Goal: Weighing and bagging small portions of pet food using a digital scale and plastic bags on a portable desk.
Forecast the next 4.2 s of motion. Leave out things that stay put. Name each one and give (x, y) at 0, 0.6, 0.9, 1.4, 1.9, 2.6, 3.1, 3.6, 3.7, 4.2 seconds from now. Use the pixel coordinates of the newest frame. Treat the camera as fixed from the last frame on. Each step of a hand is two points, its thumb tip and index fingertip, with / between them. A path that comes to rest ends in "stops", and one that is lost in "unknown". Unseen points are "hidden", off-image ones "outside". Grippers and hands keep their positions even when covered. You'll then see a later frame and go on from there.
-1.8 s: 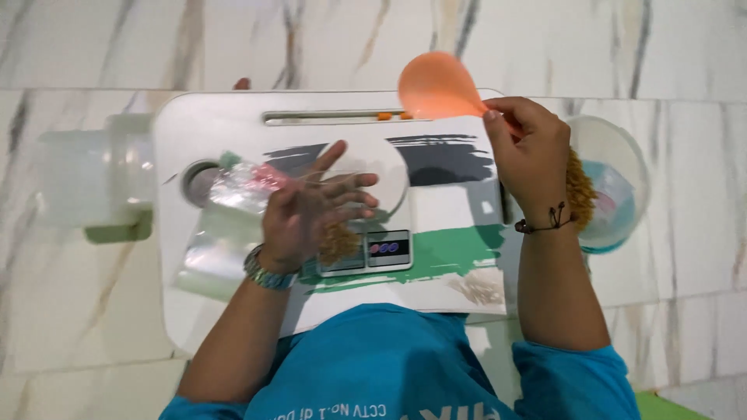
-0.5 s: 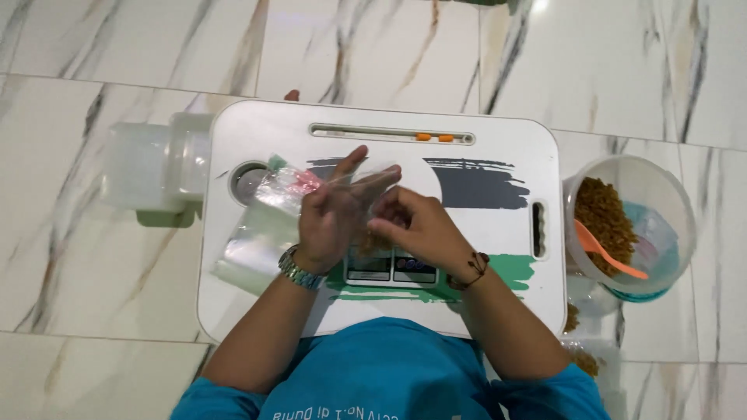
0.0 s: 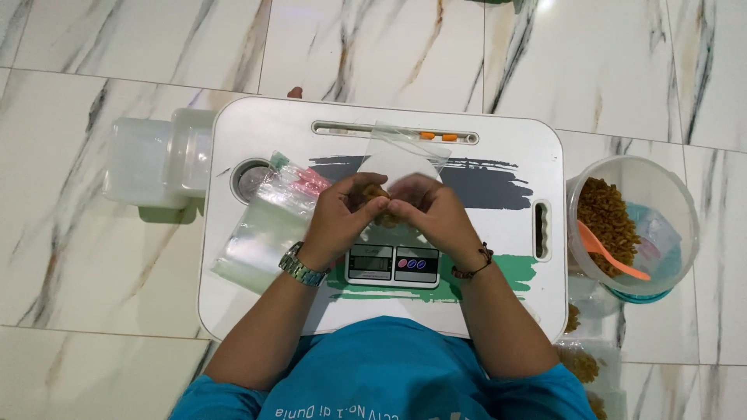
clear bag with pet food: (394, 181) (404, 182) (399, 183) (400, 188) (406, 190) (406, 190) (401, 193) (411, 209) (412, 210) (399, 215)
left hand: (387, 201)/(383, 177) (376, 193)/(375, 187) (384, 194)/(376, 180) (372, 182)/(366, 182) (324, 165)/(337, 168) (323, 164)/(339, 168) (365, 183)/(357, 149) (392, 214)/(388, 195) (395, 217)/(392, 191) (375, 214)/(380, 184)
right hand: (393, 203)/(396, 188) (438, 172)/(438, 161) (431, 177)/(431, 161) (451, 180)/(448, 165) (467, 171)/(456, 166) (467, 165)/(455, 162) (463, 191)/(465, 181) (440, 203)/(445, 182) (440, 203)/(444, 193) (452, 212)/(451, 188)

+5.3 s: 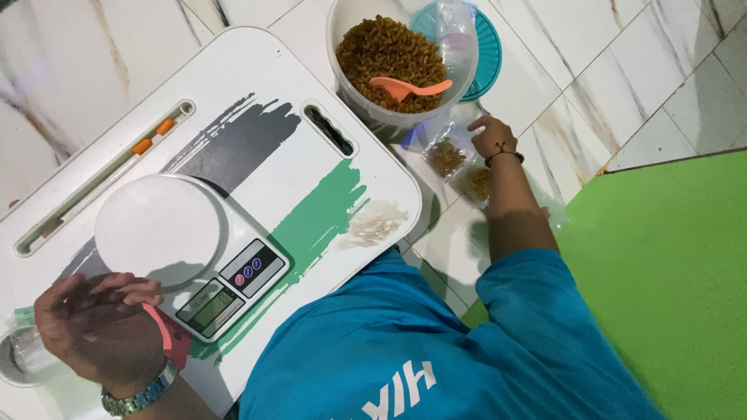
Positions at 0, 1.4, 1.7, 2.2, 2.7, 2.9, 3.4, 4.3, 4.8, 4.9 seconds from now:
pack of empty clear bags: (41, 373) (45, 395) outside (60, 350) (68, 339) (58, 347) (37, 392) (25, 393) stops
single empty clear bag: hidden hidden hidden hidden hidden (144, 270) (122, 180) (84, 254) (103, 249) (127, 248)
left hand: (55, 321)/(75, 271) (142, 312)/(30, 273) (109, 298)/outside (187, 272)/(125, 279) (188, 270)/(117, 267) (177, 272)/(93, 270) (100, 282)/outside (110, 294)/(124, 284) (135, 297)/(154, 292) (135, 297)/(156, 294)
right hand: (481, 142)/(470, 133) (194, 140)/(178, 117) (127, 236)/(118, 231) (148, 277)/(147, 281) (145, 269)/(154, 269) (140, 251)/(154, 252) (162, 166)/(164, 156) (137, 293)/(115, 281) (139, 290)/(154, 283) (140, 291)/(159, 287)

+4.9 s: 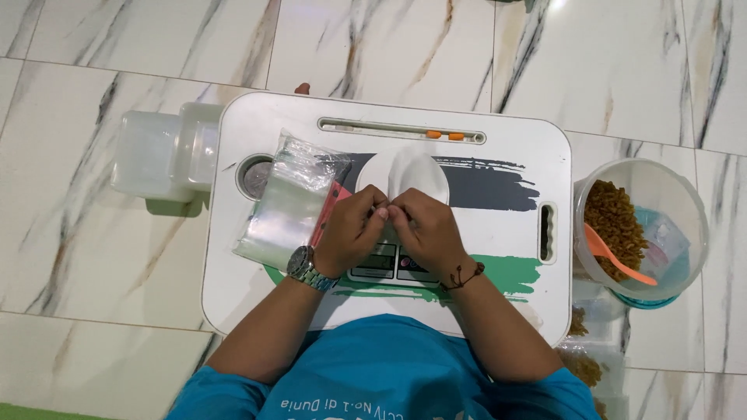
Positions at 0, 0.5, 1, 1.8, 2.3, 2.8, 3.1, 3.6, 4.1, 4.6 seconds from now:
single empty clear bag: (409, 175) (410, 178) (409, 177) (409, 186) (382, 199) (389, 213) (396, 213) (416, 197) (418, 199) (413, 204)
left hand: (385, 206)/(385, 215) (384, 198)/(383, 217) (381, 199)/(380, 217) (414, 250)/(383, 174) (412, 231)/(389, 172) (405, 230)/(400, 180) (408, 219)/(406, 182) (401, 200)/(397, 161) (388, 194)/(396, 156) (419, 222)/(408, 168)
right hand: (389, 206)/(390, 212) (393, 204)/(394, 217) (391, 204)/(394, 219) (406, 201)/(406, 220) (410, 206)/(408, 204) (409, 212)/(393, 209) (414, 215)/(399, 220) (464, 200)/(441, 195) (445, 223)/(445, 180) (430, 230)/(431, 188)

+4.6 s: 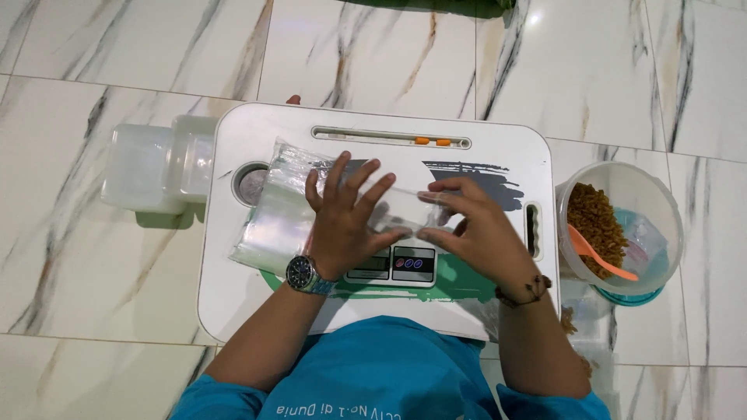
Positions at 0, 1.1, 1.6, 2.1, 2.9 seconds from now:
orange plastic scoop: (591, 253) (580, 245) (573, 229) (573, 224) (568, 224)
single empty clear bag: (403, 210) (336, 205) (334, 206) (333, 208) (343, 205)
left hand: (409, 227)/(397, 175) (315, 222)/(322, 153) (293, 218)/(322, 151) (292, 216)/(321, 149) (305, 209)/(325, 146)
right hand: (420, 233)/(418, 194) (598, 221)/(612, 217) (592, 252)/(589, 250) (588, 244)/(582, 248) (587, 243)/(579, 247)

